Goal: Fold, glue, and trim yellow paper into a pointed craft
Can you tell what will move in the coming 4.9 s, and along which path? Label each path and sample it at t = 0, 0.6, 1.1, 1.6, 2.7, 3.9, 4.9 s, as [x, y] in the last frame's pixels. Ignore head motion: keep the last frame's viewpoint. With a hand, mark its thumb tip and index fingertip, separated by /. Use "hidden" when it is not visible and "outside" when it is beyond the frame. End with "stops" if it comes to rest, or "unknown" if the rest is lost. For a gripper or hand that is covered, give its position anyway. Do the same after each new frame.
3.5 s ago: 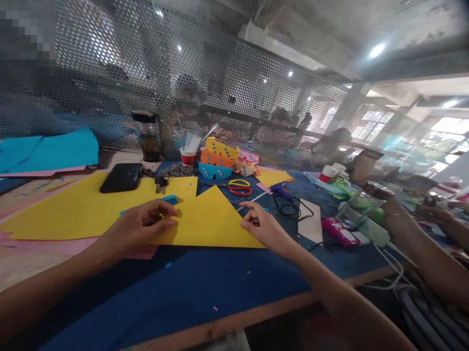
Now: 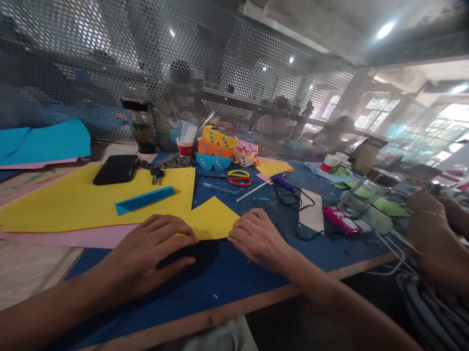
left hand: [191, 250]/[196, 242] [186, 245]/[188, 250] [184, 245]/[185, 253] [181, 247]/[184, 254] [177, 243]/[177, 249] unknown
right hand: [231, 234]/[231, 239] [228, 244]/[233, 245] [229, 242]/[236, 245] [231, 243]/[237, 246] [234, 243]/[243, 245] [244, 238]/[251, 244] [252, 239]/[257, 243]

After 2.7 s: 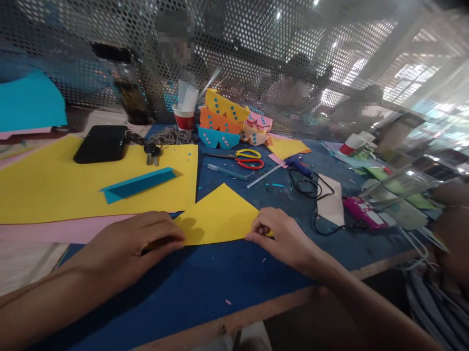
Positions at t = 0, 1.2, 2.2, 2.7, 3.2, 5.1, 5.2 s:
right hand: [244, 234]/[254, 237] [256, 230]/[262, 236] [263, 229]/[268, 235] [268, 228]/[270, 235] [269, 227]/[271, 234] [272, 226]/[274, 233] [273, 226]/[274, 233]

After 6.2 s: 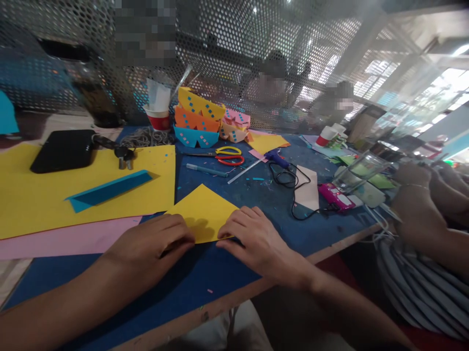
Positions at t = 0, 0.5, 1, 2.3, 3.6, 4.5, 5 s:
left hand: [192, 234]/[189, 246] [188, 233]/[188, 243] [178, 240]/[198, 246] [189, 236]/[195, 245] [185, 233]/[188, 242] [171, 238]/[206, 239] [169, 240]/[208, 240]
right hand: [214, 243]/[220, 240] [215, 235]/[222, 236] [216, 234]/[226, 235] [216, 234]/[227, 235] [228, 232]/[236, 234] [239, 228]/[245, 232] [240, 228]/[246, 231]

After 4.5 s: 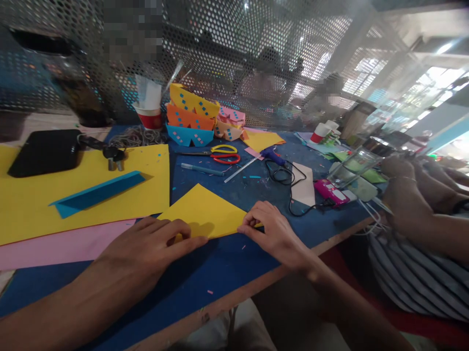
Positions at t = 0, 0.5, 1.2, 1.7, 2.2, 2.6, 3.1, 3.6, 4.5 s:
right hand: [237, 227]/[243, 230] [238, 227]/[244, 230] [247, 223]/[251, 227] [250, 220]/[254, 226] [253, 220]/[259, 226] [253, 221]/[262, 224] [257, 220]/[263, 223] [262, 219]/[260, 219] [262, 220]/[260, 220]

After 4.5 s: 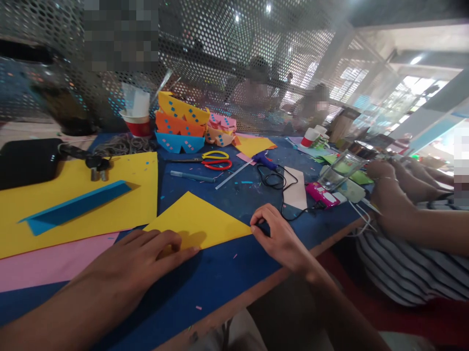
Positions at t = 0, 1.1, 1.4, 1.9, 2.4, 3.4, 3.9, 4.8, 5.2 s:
left hand: [152, 259]/[198, 252] [164, 255]/[200, 247] [166, 252]/[198, 249] [165, 247]/[168, 256] [147, 252]/[150, 263] [116, 269]/[108, 278] [107, 266]/[95, 275] [100, 270]/[90, 278] [97, 272]/[86, 276]
right hand: [255, 226]/[253, 227] [202, 239]/[202, 245] [205, 242]/[203, 245] [205, 240]/[203, 245] [207, 240]/[203, 245] [210, 240]/[205, 245] stops

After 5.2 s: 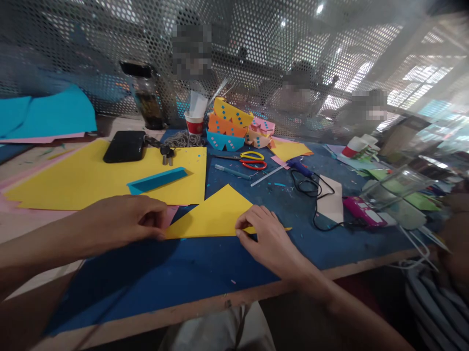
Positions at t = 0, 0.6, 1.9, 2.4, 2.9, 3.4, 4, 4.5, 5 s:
left hand: [161, 231]/[154, 233] [156, 233]/[155, 230] [200, 229]/[198, 234] [186, 237]/[221, 235] [186, 245]/[222, 238] [184, 247]/[225, 237] [186, 247]/[225, 239] [185, 245]/[226, 237] [181, 243]/[226, 237]
right hand: [243, 230]/[238, 233] [242, 229]/[238, 233] [239, 230]/[236, 232] [239, 230]/[236, 231] [234, 230]/[235, 230] [241, 231]/[235, 230] [250, 231]/[241, 231] [259, 232]/[252, 229] [264, 232]/[257, 229]

